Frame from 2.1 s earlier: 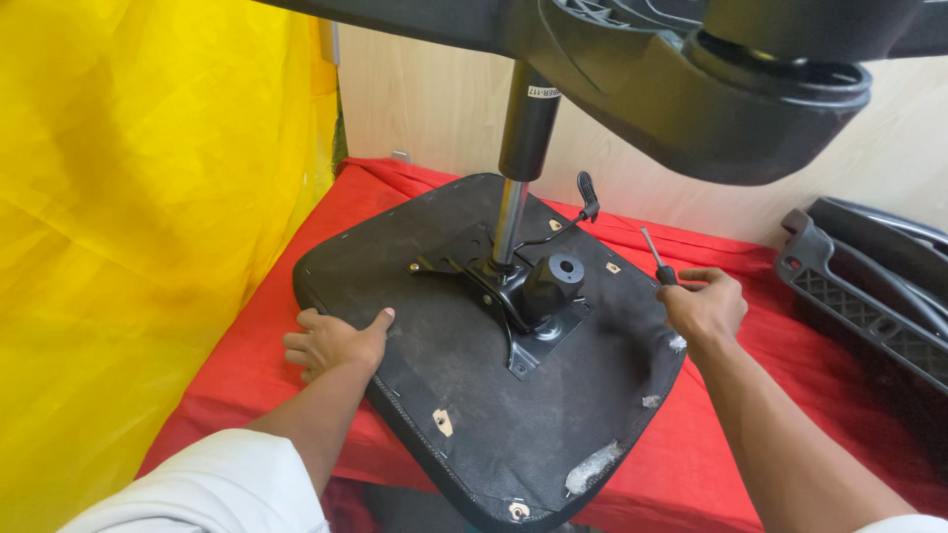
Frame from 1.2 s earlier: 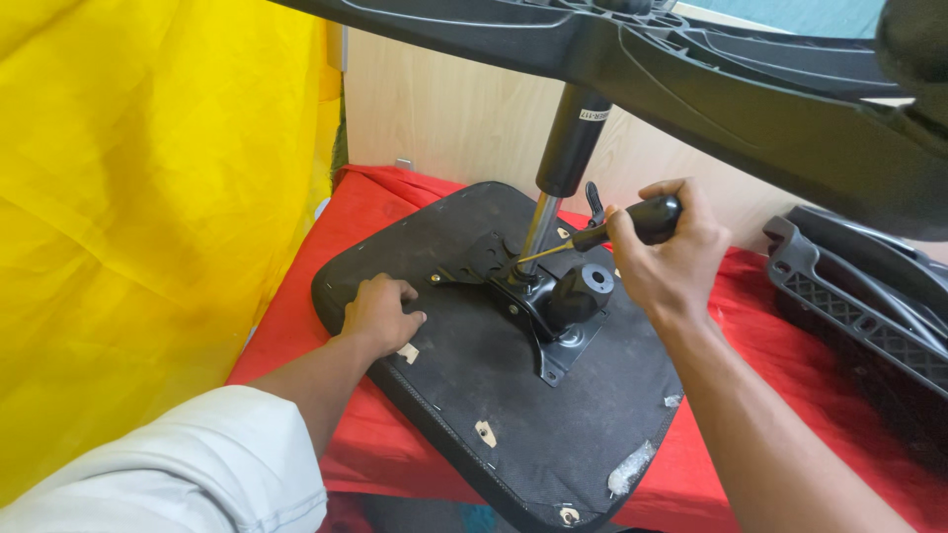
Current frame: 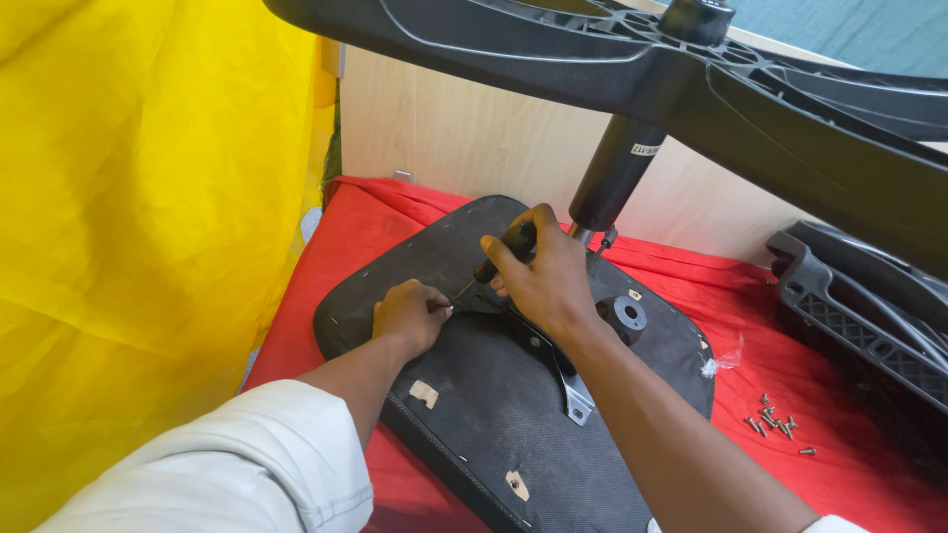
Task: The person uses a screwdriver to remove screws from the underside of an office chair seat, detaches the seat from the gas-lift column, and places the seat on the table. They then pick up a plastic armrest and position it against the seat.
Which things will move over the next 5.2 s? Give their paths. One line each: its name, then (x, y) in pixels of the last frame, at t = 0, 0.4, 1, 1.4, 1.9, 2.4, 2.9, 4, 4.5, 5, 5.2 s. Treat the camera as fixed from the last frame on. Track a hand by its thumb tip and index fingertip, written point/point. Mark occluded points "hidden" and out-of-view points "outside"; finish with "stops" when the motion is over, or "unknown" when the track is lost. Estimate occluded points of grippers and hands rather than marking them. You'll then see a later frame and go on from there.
black-handled screwdriver: (493, 264) (488, 252) (482, 250) (481, 250) (487, 252) (484, 251) stops
right hand: (485, 237)/(512, 234) (477, 217)/(511, 220) (461, 218)/(497, 215) (463, 221)/(499, 216) (479, 228)/(510, 212) (474, 228)/(505, 213) (474, 232)/(504, 214) (473, 238)/(489, 209) (477, 231)/(473, 195) (482, 219)/(479, 171) (478, 223)/(479, 192)

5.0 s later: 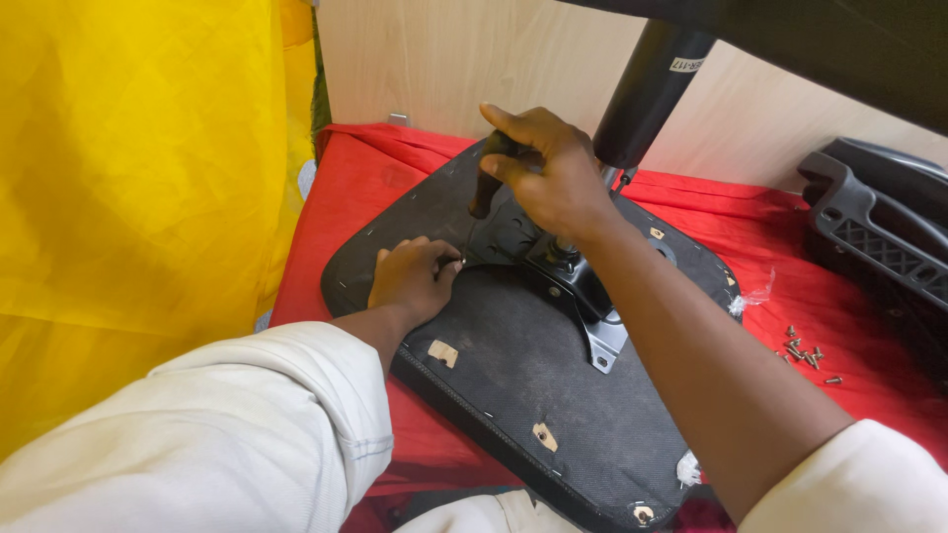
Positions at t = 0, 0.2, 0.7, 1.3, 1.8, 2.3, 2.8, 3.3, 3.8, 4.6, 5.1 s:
right hand: (489, 163)/(483, 105) (485, 167)/(485, 131) (488, 192)/(487, 163) (507, 204)/(493, 180) (508, 206)/(485, 181) (513, 191)/(529, 181) (502, 193)/(496, 177) (509, 200)/(497, 171) (501, 206)/(498, 170) (500, 191)/(501, 175) (506, 199)/(488, 177)

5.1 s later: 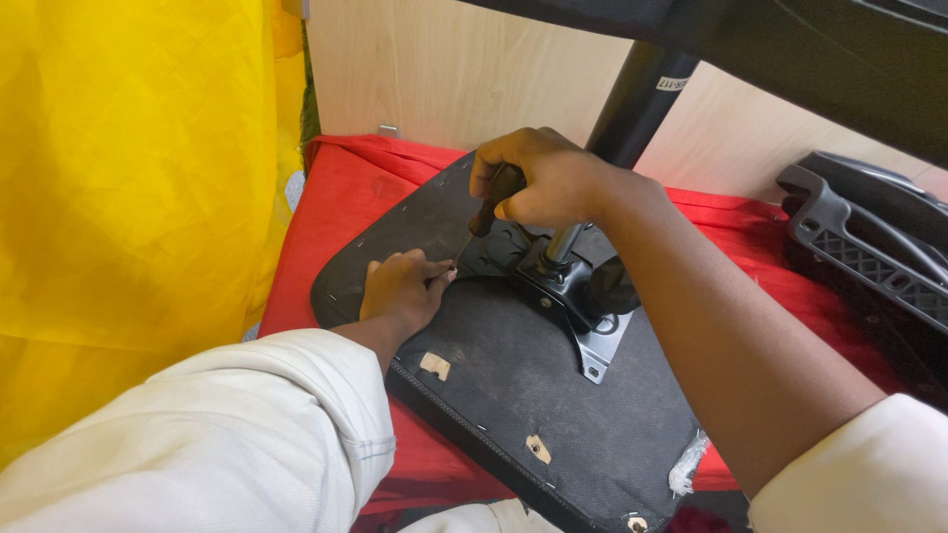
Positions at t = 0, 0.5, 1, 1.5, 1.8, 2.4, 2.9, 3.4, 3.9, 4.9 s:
right hand: (499, 213)/(481, 191) (484, 199)/(501, 185) (501, 208)/(485, 188) (491, 183)/(508, 180) (479, 188)/(488, 178) (483, 207)/(487, 175) (503, 205)/(486, 183) (489, 209)/(485, 181) (489, 204)/(486, 181) (492, 197)/(506, 167)

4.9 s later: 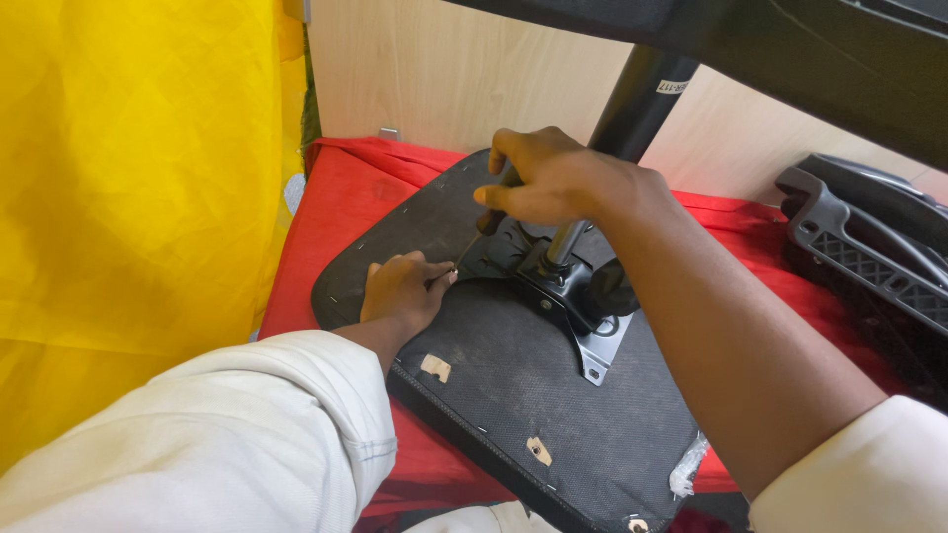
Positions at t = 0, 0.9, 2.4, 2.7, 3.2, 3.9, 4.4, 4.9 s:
right hand: (492, 199)/(506, 169) (503, 206)/(491, 186) (482, 209)/(480, 185) (498, 206)/(484, 186) (473, 194)/(481, 174) (479, 191)/(484, 173) (496, 209)/(483, 185) (481, 204)/(472, 181)

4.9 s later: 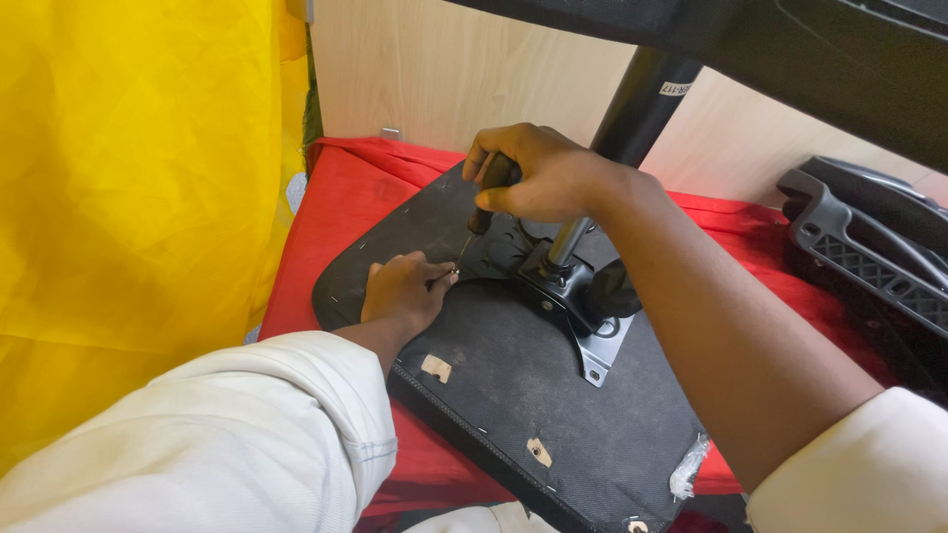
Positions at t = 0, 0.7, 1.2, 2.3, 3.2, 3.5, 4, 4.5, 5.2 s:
right hand: (483, 203)/(474, 180) (496, 198)/(476, 179) (488, 196)/(499, 178) (484, 175)/(478, 130) (493, 170)/(486, 127) (493, 171)/(485, 131) (492, 182)/(489, 140) (493, 168)/(482, 130) (492, 156)/(521, 138)

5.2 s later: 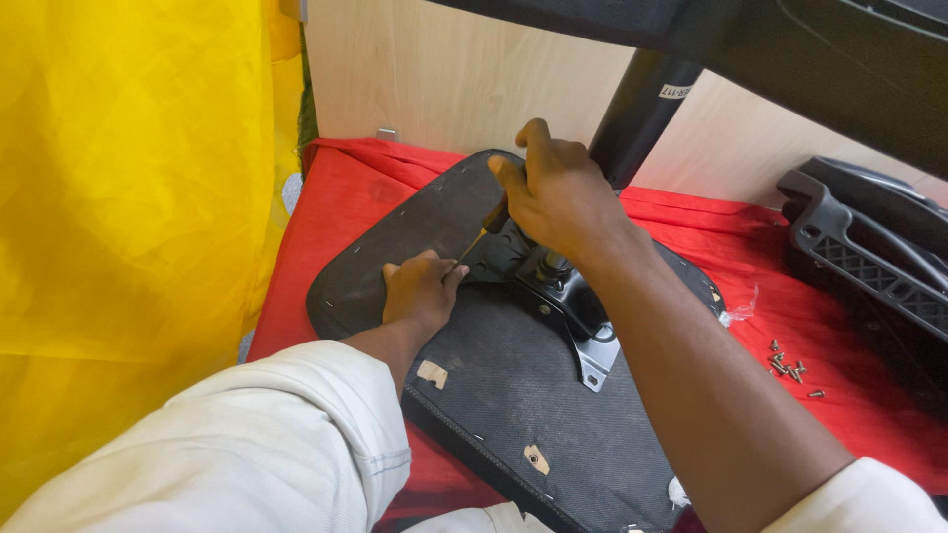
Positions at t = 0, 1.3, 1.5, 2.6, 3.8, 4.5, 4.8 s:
black-handled screwdriver: (496, 216) (480, 205) stops
right hand: (495, 160)/(523, 142) (492, 170)/(491, 121) (492, 173)/(496, 135) stops

